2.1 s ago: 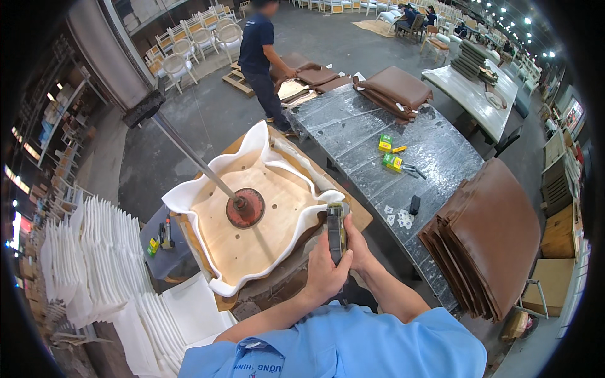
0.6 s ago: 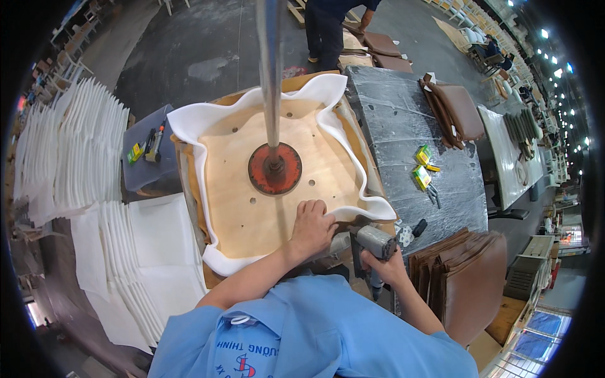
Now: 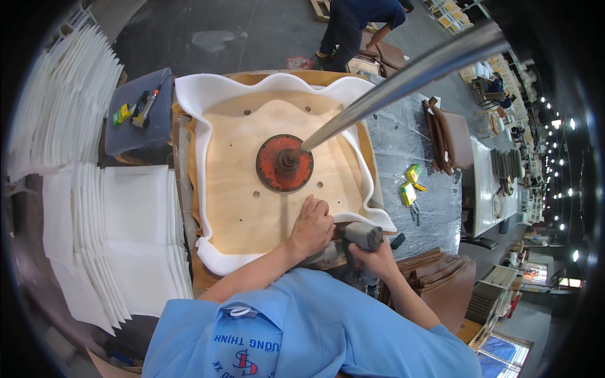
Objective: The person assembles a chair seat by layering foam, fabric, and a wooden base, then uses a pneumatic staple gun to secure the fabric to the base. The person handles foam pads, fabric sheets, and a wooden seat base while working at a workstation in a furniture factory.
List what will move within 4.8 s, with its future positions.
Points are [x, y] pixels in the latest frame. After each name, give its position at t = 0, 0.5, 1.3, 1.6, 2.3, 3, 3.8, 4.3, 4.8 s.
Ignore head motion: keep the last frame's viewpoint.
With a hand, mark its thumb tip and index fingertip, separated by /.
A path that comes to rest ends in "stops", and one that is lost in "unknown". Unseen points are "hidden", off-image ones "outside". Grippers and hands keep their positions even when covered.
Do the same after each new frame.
grey pneumatic staple gun: [362, 237] [357, 234] [355, 233] [349, 249] [349, 240] [323, 263] [316, 254] [368, 237] [369, 213]
left hand: [334, 227]/[328, 225] [331, 230]/[326, 224] [329, 225]/[325, 221] [305, 275]/[305, 276] [286, 250]/[280, 248] [294, 246]/[288, 246] [294, 245]/[290, 245] [338, 222]/[330, 210] [341, 213]/[336, 207]
right hand: [349, 246]/[352, 239] [343, 243]/[347, 236] [341, 243]/[345, 233] [334, 257]/[340, 247] [335, 247]/[342, 238] [306, 270]/[316, 252] [299, 263]/[310, 241] [352, 245]/[357, 239] [358, 224]/[361, 220]

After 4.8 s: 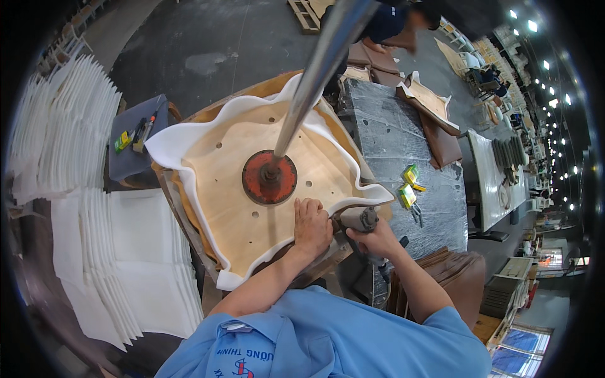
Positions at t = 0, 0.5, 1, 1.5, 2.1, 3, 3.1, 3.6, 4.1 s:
grey pneumatic staple gun: [358, 220] [351, 216] [350, 220] [348, 222] [347, 225] [343, 225] [346, 226] [345, 230] [342, 229]
left hand: [331, 223]/[326, 217] [331, 223]/[326, 218] [330, 223]/[327, 218] [327, 226]/[323, 222] [324, 228]/[320, 224] [317, 239]/[311, 233] [317, 239]/[310, 233] [317, 231]/[312, 229] [311, 233]/[306, 231]
right hand: [347, 233]/[351, 228] [341, 229]/[344, 217] [342, 232]/[344, 223] [340, 236]/[343, 227] [338, 240]/[340, 228] [334, 239]/[336, 229] [335, 241]/[337, 231] [333, 246]/[337, 235] [329, 245]/[333, 235]

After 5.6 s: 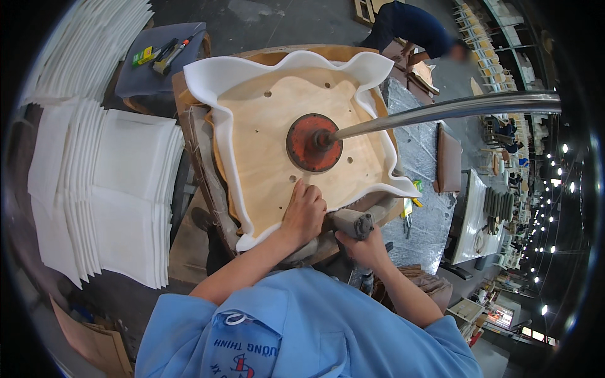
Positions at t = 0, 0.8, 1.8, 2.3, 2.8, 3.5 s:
grey pneumatic staple gun: [351, 224] [351, 245] [321, 277] [340, 268] [351, 262] [355, 245]
left hand: [323, 211]/[322, 209] [206, 208]/[213, 200] [303, 238]/[300, 230] [325, 239]/[323, 233] [327, 232]/[322, 227] [330, 229]/[325, 226]
right hand: [337, 235]/[340, 224] [337, 249]/[349, 230] [308, 279]/[325, 263] [327, 268]/[346, 255] [338, 262]/[353, 250] [341, 251]/[342, 250]

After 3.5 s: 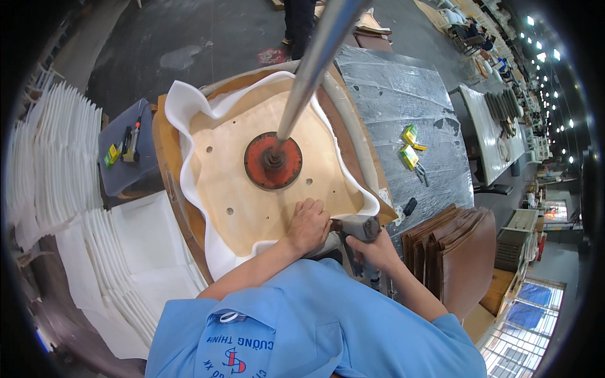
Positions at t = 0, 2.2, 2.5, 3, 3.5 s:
grey pneumatic staple gun: [359, 228] [352, 238] [336, 234] [332, 229] [375, 217]
left hand: [331, 222]/[325, 221] [305, 236]/[300, 236] [308, 232]/[305, 232] [311, 232]/[307, 231] [342, 218]/[334, 207]
right hand: [347, 239]/[350, 237] [337, 251]/[343, 238] [320, 247]/[326, 240] [316, 240]/[322, 234] [360, 227]/[363, 221]

